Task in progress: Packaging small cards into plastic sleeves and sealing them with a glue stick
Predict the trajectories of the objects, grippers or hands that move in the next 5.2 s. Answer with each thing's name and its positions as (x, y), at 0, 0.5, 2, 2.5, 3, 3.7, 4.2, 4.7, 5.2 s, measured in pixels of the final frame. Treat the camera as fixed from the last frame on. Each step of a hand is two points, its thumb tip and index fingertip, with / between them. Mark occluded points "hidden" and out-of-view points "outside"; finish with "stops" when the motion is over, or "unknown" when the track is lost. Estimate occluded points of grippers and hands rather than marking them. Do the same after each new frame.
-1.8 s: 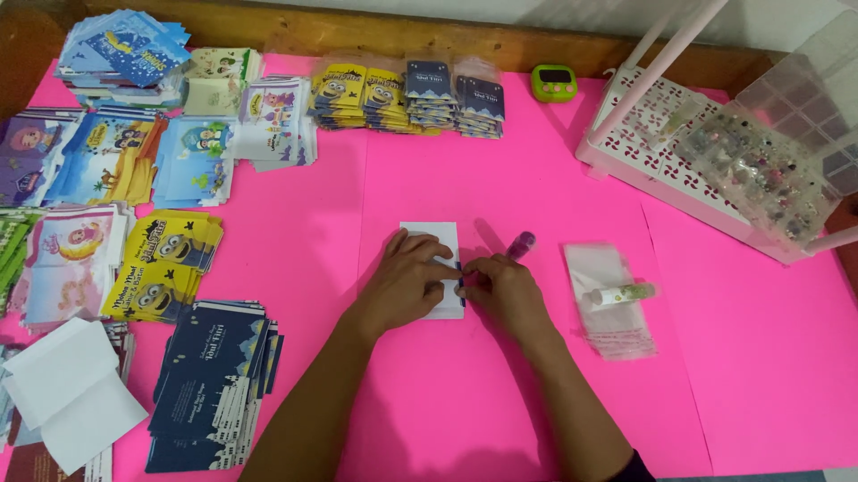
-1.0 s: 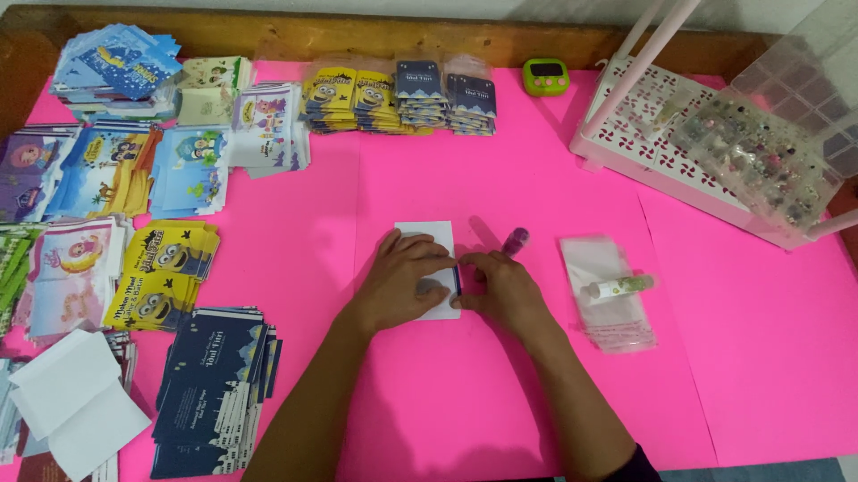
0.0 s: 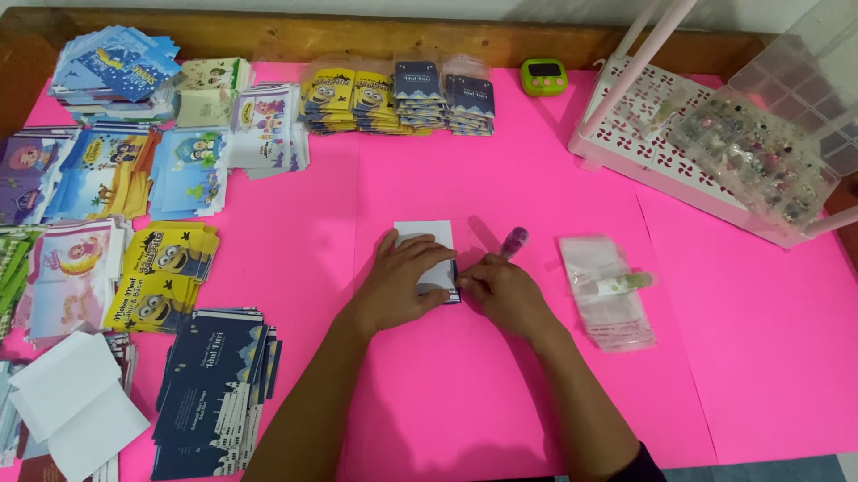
navy Idul Fitri card envelope: (428, 264) (428, 264) (424, 264) (424, 264) (425, 264) (426, 285) stops
left hand: (448, 292)/(454, 257) (450, 294)/(455, 256) (417, 308)/(413, 230) (407, 250)/(404, 220) (398, 262)/(367, 184) (392, 276)/(425, 244) (414, 278)/(423, 241) (408, 272)/(418, 227) (408, 271)/(416, 226)
right hand: (466, 285)/(460, 284) (465, 298)/(462, 288) (461, 303)/(460, 290) (462, 302)/(451, 278) (463, 301)/(454, 277) (464, 303)/(456, 289) (456, 301)/(457, 288) stops

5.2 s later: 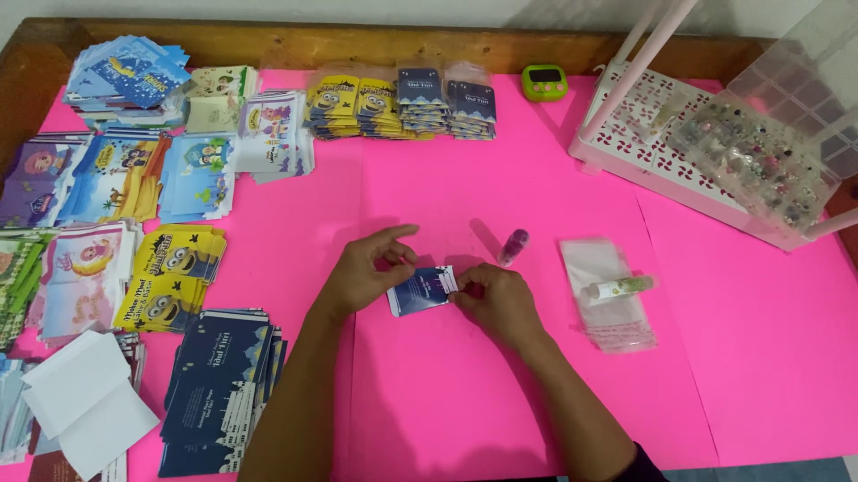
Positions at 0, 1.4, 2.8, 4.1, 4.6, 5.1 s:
navy Idul Fitri card envelope: (421, 291) (448, 250) (435, 268) (428, 242) stops
clear plastic sleeve: hidden hidden hidden hidden (587, 286) (596, 268)
left hand: (409, 273)/(416, 229) (414, 246)/(424, 267) (413, 244)/(417, 247) (419, 259)/(419, 248) stops
right hand: (456, 300)/(458, 291) (474, 274)/(469, 280) (447, 274)/(446, 282) (593, 264)/(609, 244) (595, 254)/(600, 243) (645, 221)/(642, 226)

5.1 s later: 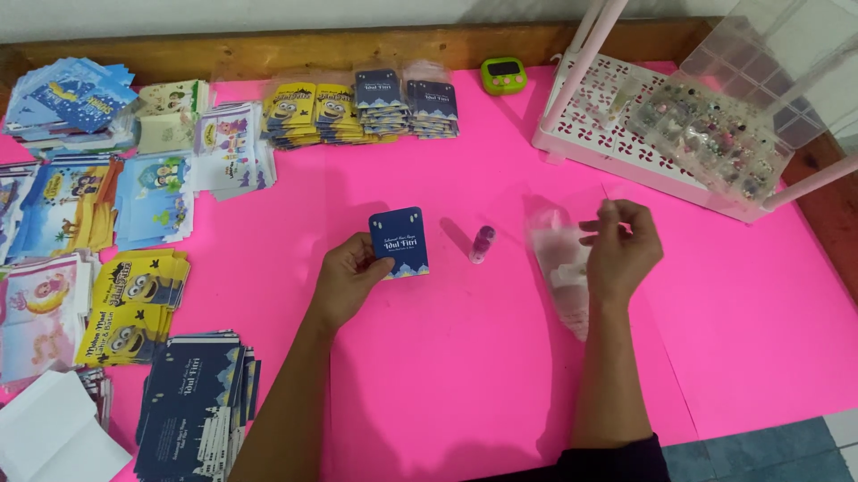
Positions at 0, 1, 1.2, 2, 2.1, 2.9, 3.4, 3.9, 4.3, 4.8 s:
navy Idul Fitri card envelope: (399, 242) (397, 265) (403, 264) (407, 279) (407, 276) (370, 216) (365, 221) (386, 234) (369, 221) (413, 248)
clear plastic sleeve: (566, 254) (423, 245) (418, 275) (425, 315) (424, 314) (415, 338) (359, 391) (410, 329) (427, 297) (434, 300)
left hand: (392, 261)/(393, 248) (347, 242)/(394, 256) (395, 263)/(395, 263) (406, 282)/(406, 280) (402, 277)/(403, 274) (372, 243)/(329, 196) (355, 234)/(343, 218) (367, 250)/(366, 234) (373, 245)/(352, 232) (407, 274)/(395, 242)
right hand: (609, 204)/(607, 210) (452, 276)/(466, 239) (433, 287)/(443, 255) (419, 286)/(414, 285) (422, 286)/(418, 285) (415, 286)/(421, 270) (364, 410)/(357, 340) (397, 318)/(392, 293) (423, 278)/(416, 271) (426, 274)/(423, 272)

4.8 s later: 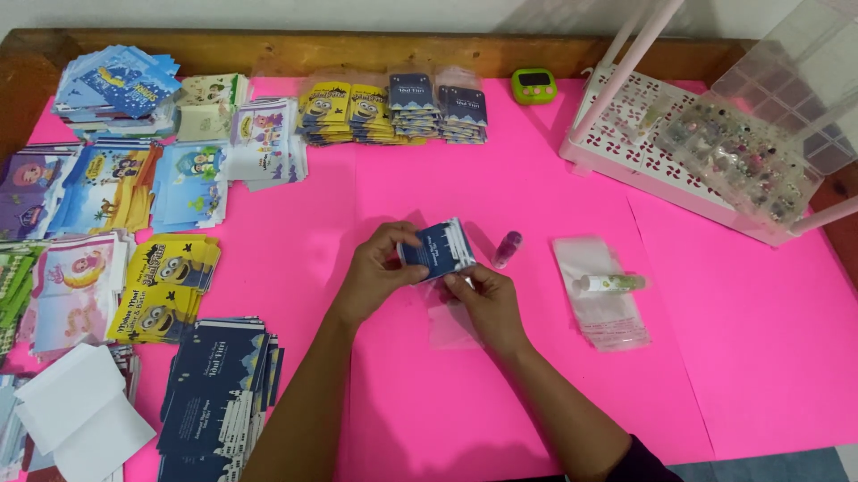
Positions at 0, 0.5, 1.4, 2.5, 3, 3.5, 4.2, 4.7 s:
navy Idul Fitri card envelope: (436, 250) (433, 265) (433, 268) (414, 226) (405, 228) (417, 241) stops
clear plastic sleeve: (453, 303) (449, 293) (456, 303) (433, 289) (436, 299) (443, 300) (449, 297) (455, 301)
left hand: (429, 276)/(418, 243) (436, 285)/(436, 240) (432, 285)/(414, 211) (408, 253)/(368, 195) (390, 246)/(363, 194) (399, 254)/(387, 205) (403, 257)/(398, 212) (401, 254)/(395, 212)
right hand: (447, 277)/(444, 275) (444, 275)/(441, 269) (446, 273)/(447, 272) (453, 272)/(456, 253) (437, 292)/(459, 242) (442, 290)/(464, 239) (442, 287)/(463, 240) (446, 282)/(468, 238)

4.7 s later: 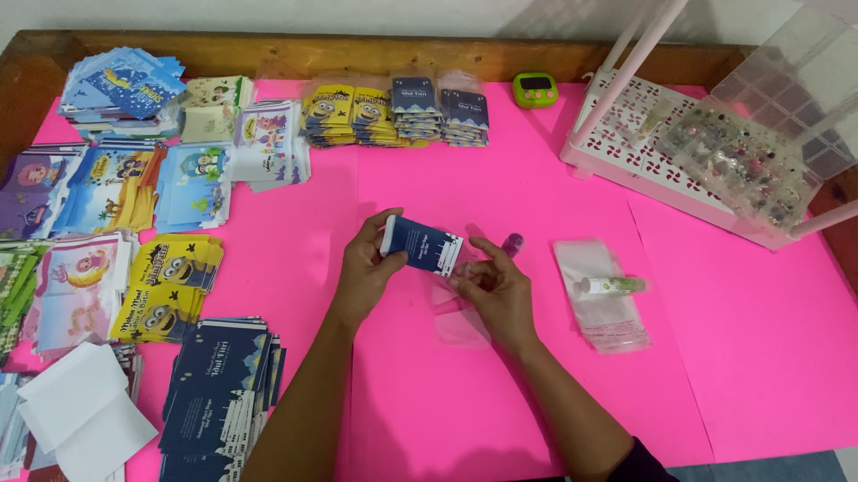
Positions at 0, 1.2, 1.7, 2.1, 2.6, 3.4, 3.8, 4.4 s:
navy Idul Fitri card envelope: (422, 246) (405, 230) (424, 249) (427, 254) (425, 260) (431, 273) (430, 295) (445, 287)
clear plastic sleeve: (457, 303) (442, 295) (449, 300) (452, 302) (455, 300) (435, 308) (432, 303) (444, 296)
left hand: (403, 256)/(399, 214) (393, 239)/(365, 196) (410, 254)/(398, 207) (411, 259)/(407, 214) (413, 262)/(416, 218) (420, 252)/(427, 234) (418, 256)/(423, 240) (423, 260)/(430, 255)
right hand: (449, 284)/(471, 241) (447, 295)/(466, 241) (449, 287)/(472, 232) (455, 282)/(472, 233) (458, 278)/(473, 234) (445, 298)/(449, 247) (442, 300)/(445, 252) (451, 288)/(462, 247)

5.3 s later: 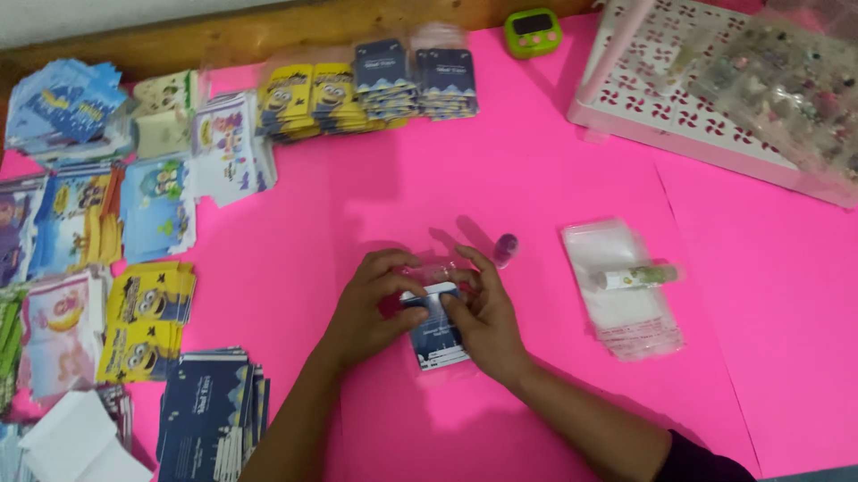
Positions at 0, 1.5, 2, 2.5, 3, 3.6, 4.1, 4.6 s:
navy Idul Fitri card envelope: (437, 325) (431, 324) (430, 323) (426, 311) (434, 279) (425, 288) (423, 304) (420, 302)
clear plastic sleeve: (437, 316) (425, 305) (425, 304) (422, 292) (432, 268) (416, 272) (421, 286) (425, 283)
left hand: (431, 312)/(421, 293) (419, 301)/(420, 282) (416, 300)/(417, 288) (401, 281)/(375, 228) (445, 317)/(424, 309) (413, 300)/(410, 316) (386, 280)/(383, 298) (383, 278)/(388, 287)
right hand: (444, 301)/(458, 247) (436, 316)/(441, 253) (432, 309)/(440, 248) (442, 292)/(439, 254) (453, 292)/(459, 283) (461, 289)/(451, 285) (455, 304)/(457, 312) (441, 315)/(444, 323)

